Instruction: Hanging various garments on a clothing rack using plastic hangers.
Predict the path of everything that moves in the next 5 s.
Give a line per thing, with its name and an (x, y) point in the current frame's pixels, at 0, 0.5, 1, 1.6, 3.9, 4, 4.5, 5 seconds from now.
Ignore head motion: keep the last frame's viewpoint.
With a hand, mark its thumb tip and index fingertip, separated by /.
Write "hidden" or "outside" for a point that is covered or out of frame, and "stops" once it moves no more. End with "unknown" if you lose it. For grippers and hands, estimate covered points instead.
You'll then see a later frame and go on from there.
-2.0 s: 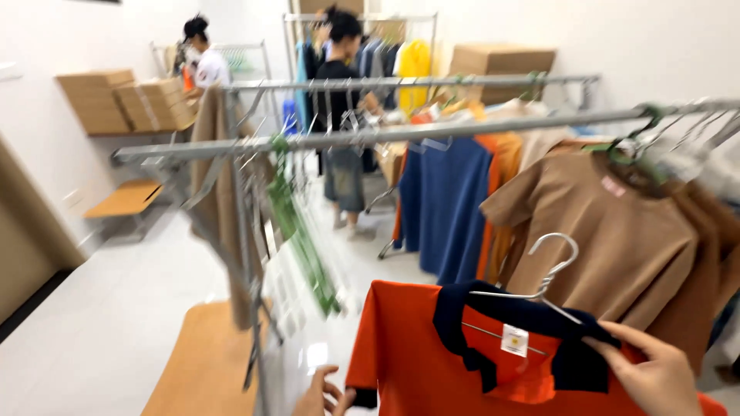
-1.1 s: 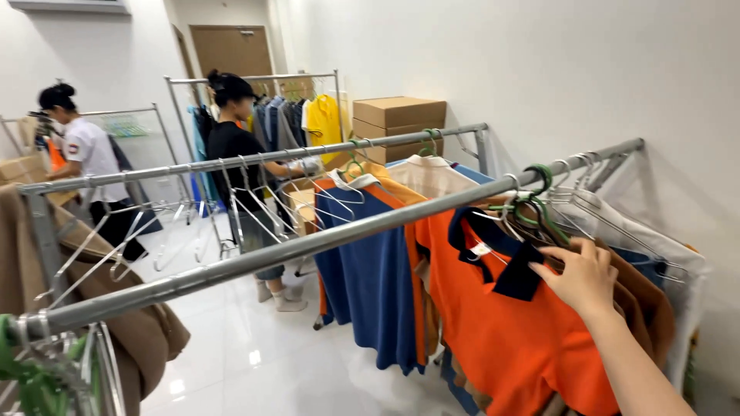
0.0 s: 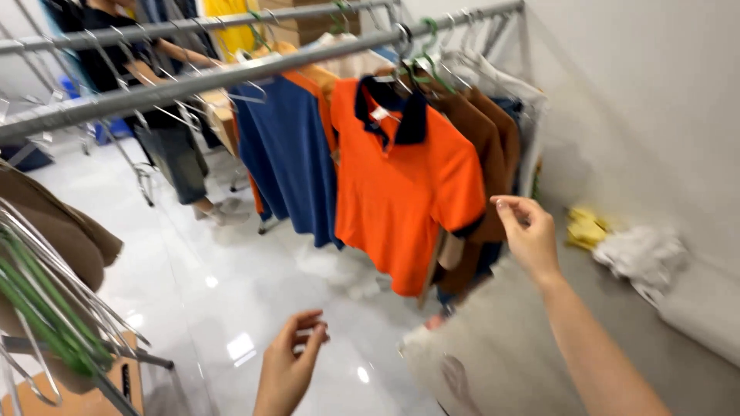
left hand: (321, 329)/(321, 315) (468, 371)/(468, 359) (683, 407)/(676, 399) (607, 367)/(603, 357) unknown
right hand: (501, 203)/(493, 201) outside outside outside outside outside outside outside

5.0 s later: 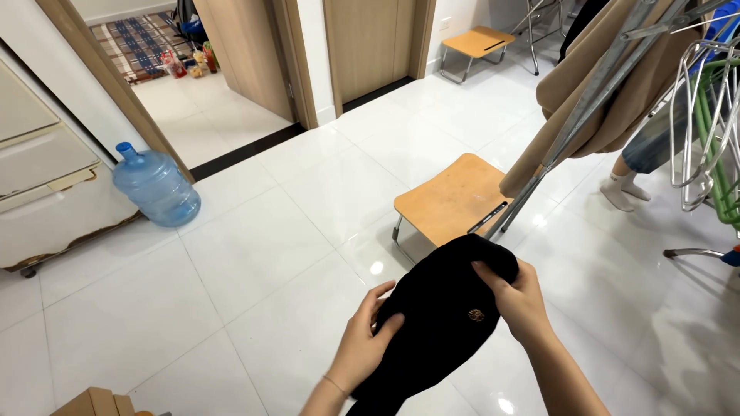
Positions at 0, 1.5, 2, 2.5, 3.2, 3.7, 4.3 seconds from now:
black trousers: (439, 318) (460, 210) (465, 239) (437, 300) (417, 295) (391, 318) (464, 354)
silver wire hanger: hidden outside outside (584, 356) (540, 334) (514, 272) (552, 328)
left hand: (399, 315)/(397, 284) (510, 130)/(531, 117) (471, 156)/(485, 153) (437, 230)/(449, 212) (494, 282)/(490, 236) (404, 220)/(378, 211) (417, 246)/(405, 248)
right hand: (476, 262)/(479, 273) outside outside outside/(594, 396) (565, 383)/(516, 358) outside/(530, 403) (641, 392)/(643, 383)

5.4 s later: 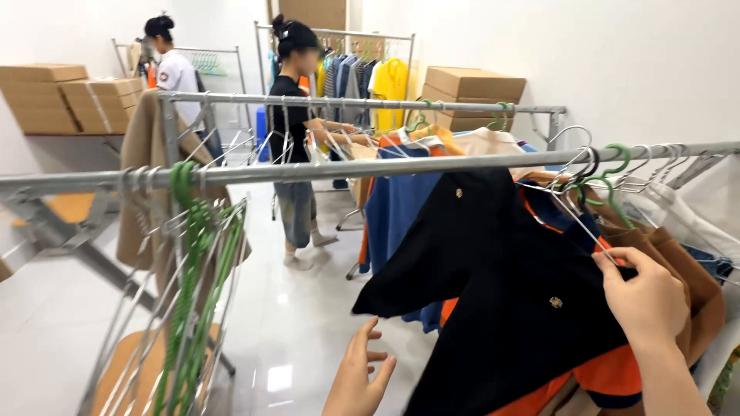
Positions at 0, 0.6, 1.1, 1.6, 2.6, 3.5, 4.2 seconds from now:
silver wire hanger: (555, 202) (556, 219) (556, 219) hidden hidden hidden hidden
left hand: (392, 361)/(376, 322) (408, 406)/(396, 367) outside outside outside outside outside
right hand: (599, 255)/(601, 264) (582, 310)/(612, 275) outside unknown

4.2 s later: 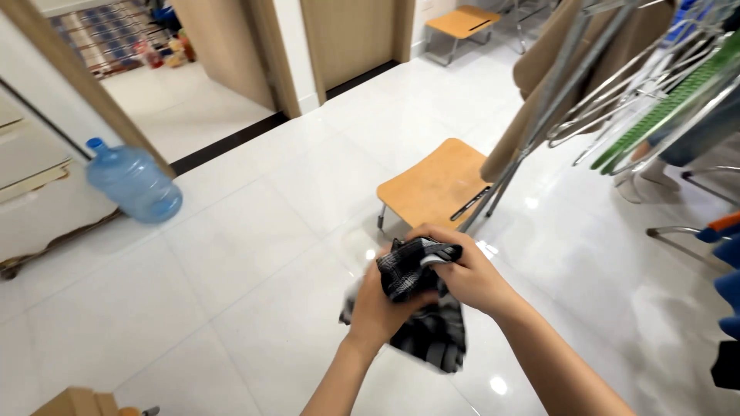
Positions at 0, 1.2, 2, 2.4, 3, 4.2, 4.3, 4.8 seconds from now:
black and white checked trousers: (416, 295) (355, 349) (396, 324) (379, 326) (475, 323) (470, 226) (462, 222) (395, 251)
silver wire hanger: hidden hidden hidden hidden hidden (725, 112) outside (566, 285)
right hand: (448, 271)/(406, 250) (415, 271)/(404, 269) (405, 305)/(395, 273) (414, 321)/(411, 308) (614, 277)/(610, 277) (724, 105)/(728, 106) outside (591, 339)/(581, 317)

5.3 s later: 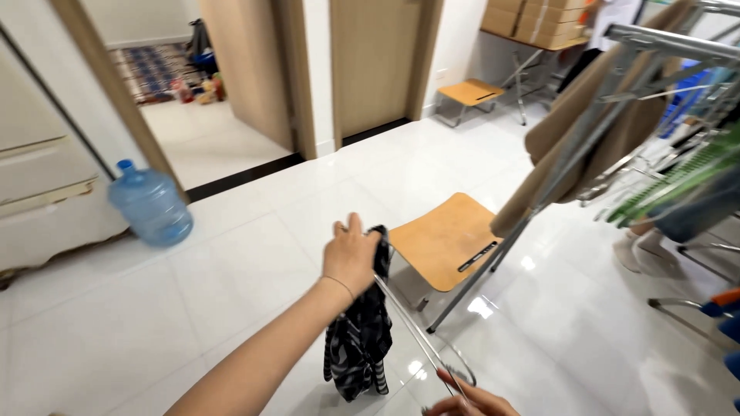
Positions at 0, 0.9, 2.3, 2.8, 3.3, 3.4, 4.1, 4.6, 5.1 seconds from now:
black and white checked trousers: (358, 329) (345, 308) outside outside outside stops
silver wire hanger: (553, 321) (487, 258) outside outside outside outside outside hidden hidden
left hand: (364, 260)/(373, 248) (363, 219)/(337, 220) (599, 347)/(616, 341) (718, 354)/(721, 347) outside outside unknown

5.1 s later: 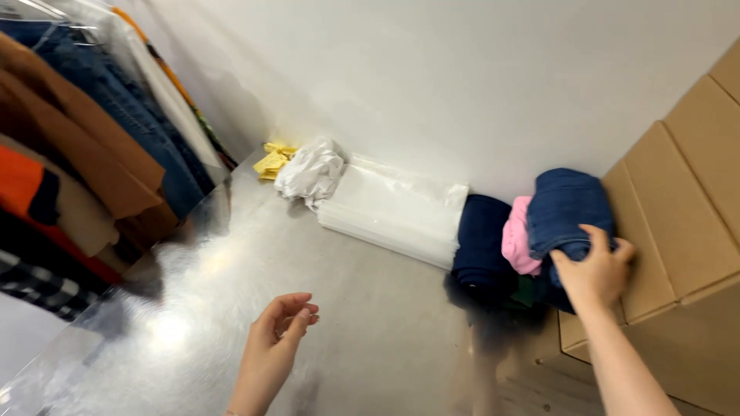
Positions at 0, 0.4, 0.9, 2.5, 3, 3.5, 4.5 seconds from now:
blue denim jeans: (569, 217) (457, 260) outside hidden hidden hidden hidden
left hand: (304, 312)/(311, 301) (302, 362)/(274, 311) outside unknown
right hand: (558, 253)/(582, 228) (499, 293)/(505, 237) outside outside unknown

